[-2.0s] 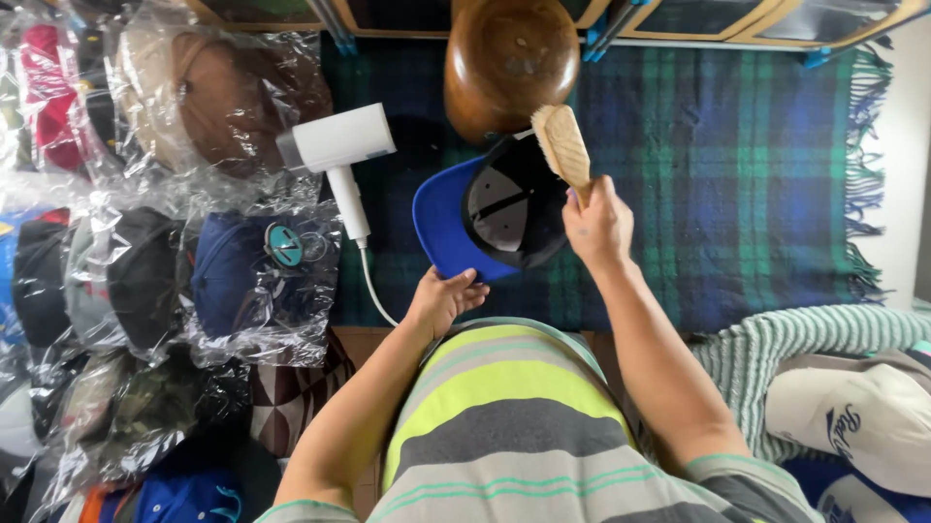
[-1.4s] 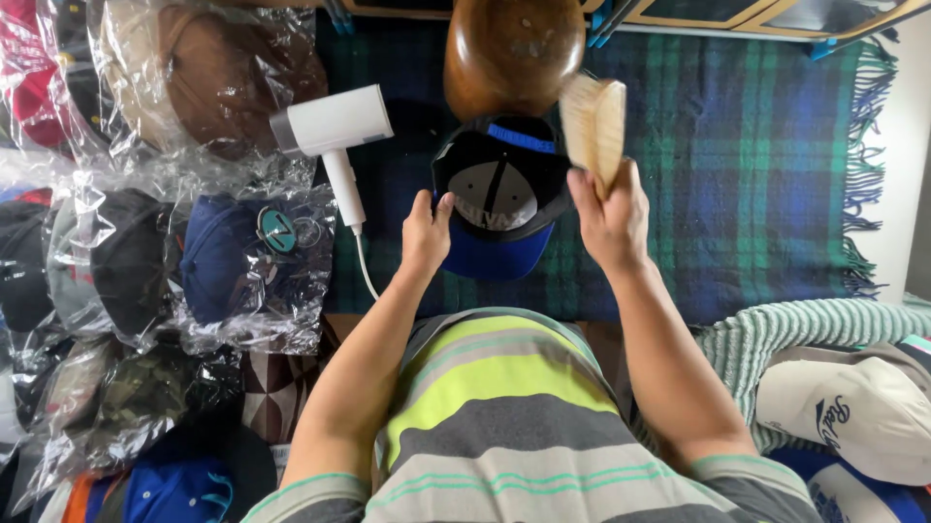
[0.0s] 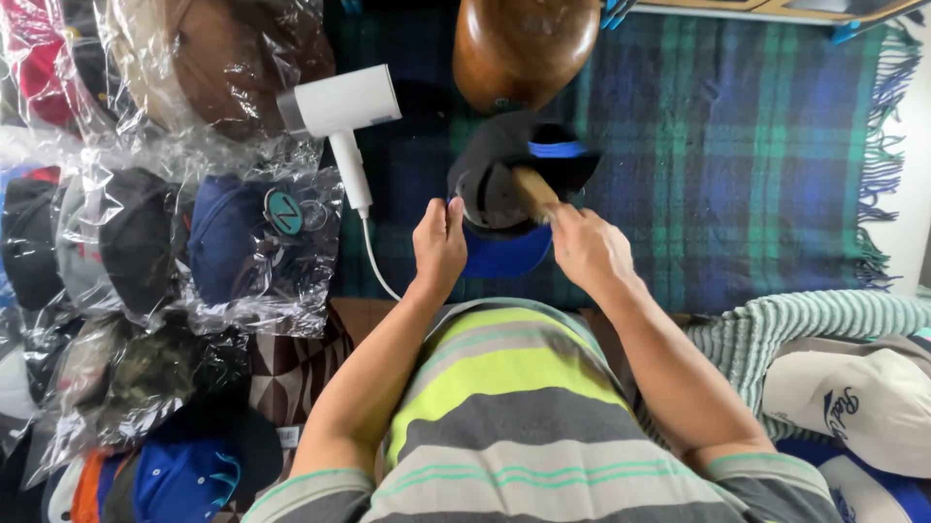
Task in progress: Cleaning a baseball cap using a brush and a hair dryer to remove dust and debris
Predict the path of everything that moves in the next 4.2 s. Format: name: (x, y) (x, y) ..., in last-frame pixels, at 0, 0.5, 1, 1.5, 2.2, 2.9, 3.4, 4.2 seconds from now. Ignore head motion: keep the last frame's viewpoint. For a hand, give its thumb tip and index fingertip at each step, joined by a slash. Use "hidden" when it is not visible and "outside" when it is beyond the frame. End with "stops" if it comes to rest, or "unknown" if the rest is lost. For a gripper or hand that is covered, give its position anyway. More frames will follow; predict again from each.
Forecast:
black baseball cap with blue brim: (514, 192) (512, 197) (523, 192) (518, 181) (524, 188) (502, 217) (494, 174) (495, 159)
wooden cleaning brush: (540, 196) (550, 176) (497, 220) (497, 213) (502, 225) (497, 105) (575, 75) (512, 175)
left hand: (458, 205)/(453, 224) (454, 207)/(449, 226) (468, 205)/(460, 225) (460, 202)/(455, 222) (484, 189)/(464, 206) (513, 177)/(486, 173) (453, 179)/(448, 188) (446, 171)/(436, 161)
right hand: (556, 228)/(562, 223) (558, 195)/(561, 189) (512, 235)/(509, 225) (515, 228)/(515, 223) (518, 247)/(517, 239) (524, 163)/(539, 143) (551, 137)/(586, 128) (539, 215)/(533, 203)

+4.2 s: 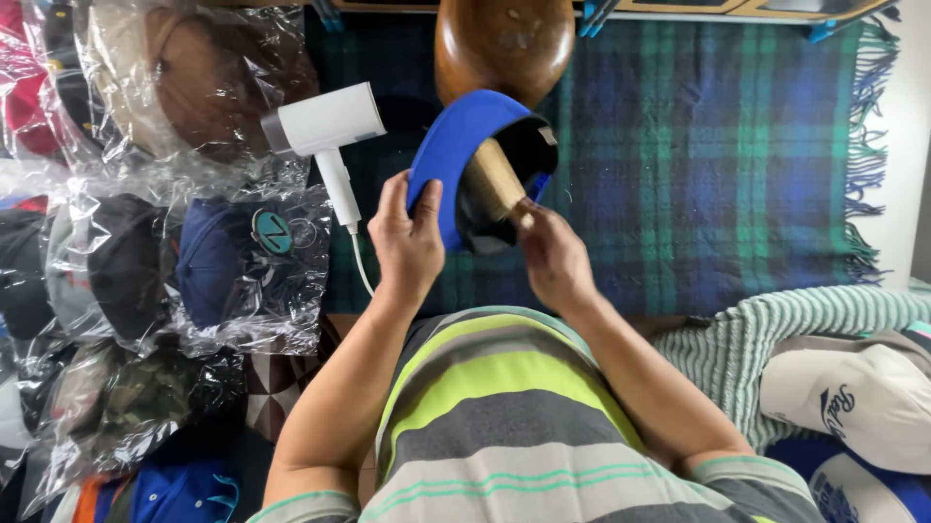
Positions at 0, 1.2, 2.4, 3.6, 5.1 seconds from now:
black baseball cap with blue brim: (480, 169) (496, 173) (494, 176) (502, 159) (528, 195)
wooden cleaning brush: (499, 183) (589, 60) (490, 254) (485, 224) (464, 249)
left hand: (431, 182)/(421, 173) (456, 120)/(442, 99) (471, 129)/(463, 134) (456, 194)/(455, 211) (475, 253)/(474, 238)
right hand: (527, 222)/(521, 210) (548, 135)/(578, 133) (518, 273)/(519, 261) (493, 247)/(492, 242) (487, 264)/(499, 256)

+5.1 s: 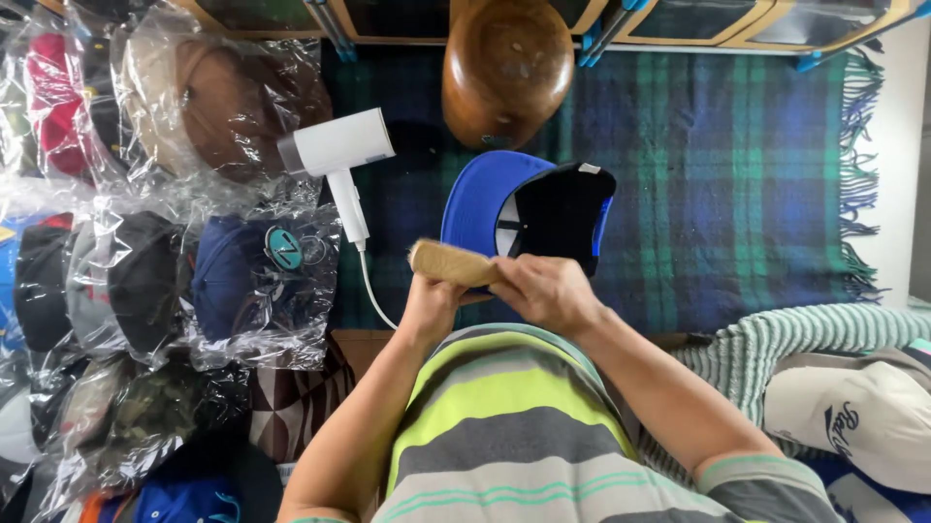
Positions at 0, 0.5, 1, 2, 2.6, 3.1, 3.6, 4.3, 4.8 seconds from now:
black baseball cap with blue brim: (527, 215) (509, 223) (532, 212) (449, 197) (498, 197) (528, 167) (511, 74) (508, 73) (497, 182)
wooden cleaning brush: (465, 266) (564, 152) (483, 229) (587, 244) (585, 253) stops
left hand: (476, 271)/(475, 257) (481, 281)/(460, 255) (472, 248)/(467, 232) (413, 253)/(415, 243) (434, 295)/(454, 264) (454, 125)/(458, 83) outside (445, 17)/(454, 23) (426, 130)/(436, 124)
right hand: (488, 280)/(499, 273) (570, 195)/(576, 200) (500, 261)/(523, 241) (575, 260)/(600, 249) (585, 160)/(566, 130) (588, 96)/(581, 76) (578, 6)/(570, 1) (554, 25)/(539, 19) (550, 138)/(531, 147)

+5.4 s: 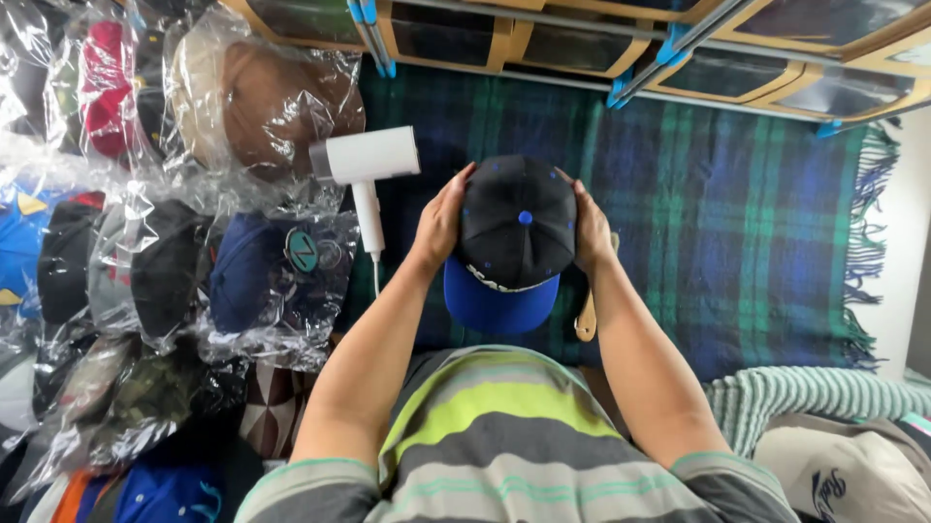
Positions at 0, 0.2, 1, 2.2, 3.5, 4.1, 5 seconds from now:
wooden cleaning brush: (591, 301) (591, 301) (591, 301) (591, 301) (581, 142) (601, 146) (477, 245)
left hand: (461, 179)/(474, 164) (433, 226)/(435, 214) (484, 176)/(487, 149) (442, 252)/(445, 265) (523, 288)/(538, 273) (468, 282)/(451, 258) (460, 286)/(452, 273)
right hand: (573, 194)/(560, 175) (591, 237)/(576, 225) (566, 192)/(563, 164) (590, 194)/(580, 177) (581, 190)/(569, 170) (619, 186)/(621, 184) (524, 260)/(498, 244)

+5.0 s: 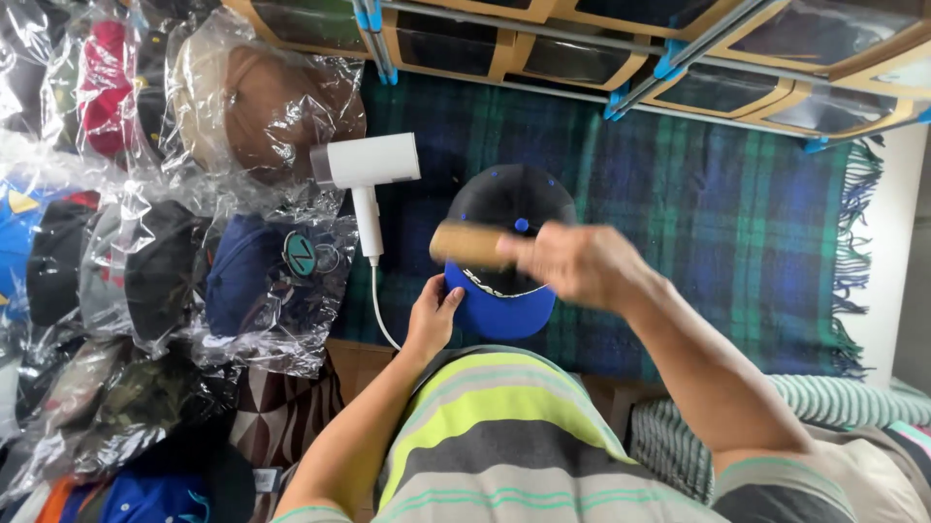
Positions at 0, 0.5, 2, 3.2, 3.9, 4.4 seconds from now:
wooden cleaning brush: (480, 247) (554, 185) (590, 253) (565, 184) (576, 242) (599, 204)
left hand: (459, 289)/(451, 276) (460, 288)/(448, 273) (495, 212)/(488, 181) (470, 219)/(461, 186) (436, 248)/(432, 240) (489, 235)/(479, 199)
right hand: (527, 262)/(501, 246) (586, 219)/(584, 217) (592, 284)/(595, 264) (591, 212)/(583, 208) (597, 277)/(593, 268) (615, 224)/(609, 211)

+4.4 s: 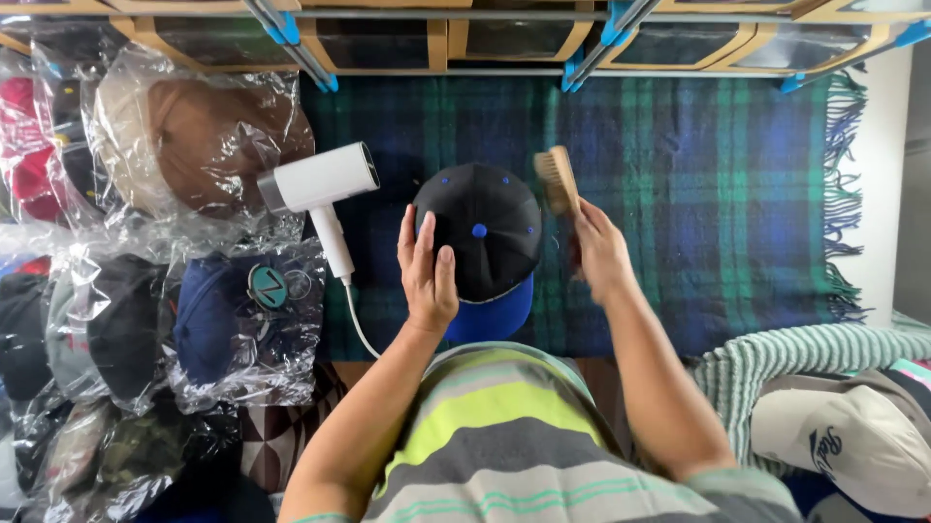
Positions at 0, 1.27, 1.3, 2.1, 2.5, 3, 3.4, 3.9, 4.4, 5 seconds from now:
wooden cleaning brush: (563, 190) (463, 204) (485, 226) (423, 186) (452, 160) (429, 158) (408, 193) (471, 148) (432, 149) (477, 147)
left hand: (444, 250)/(428, 215) (454, 250)/(433, 200) (466, 260)/(449, 208) (401, 216)/(397, 175) (447, 151)/(438, 160) (414, 163)/(410, 161) (389, 219)/(388, 198) (453, 150)/(452, 154) (414, 168)/(413, 133) (460, 144)/(456, 149)
right hand: (579, 212)/(573, 197) (473, 280)/(470, 269) (474, 281)/(471, 273) (449, 280)/(449, 276) (455, 290)/(450, 285) (450, 292)/(447, 285) (454, 294)/(447, 289) stops

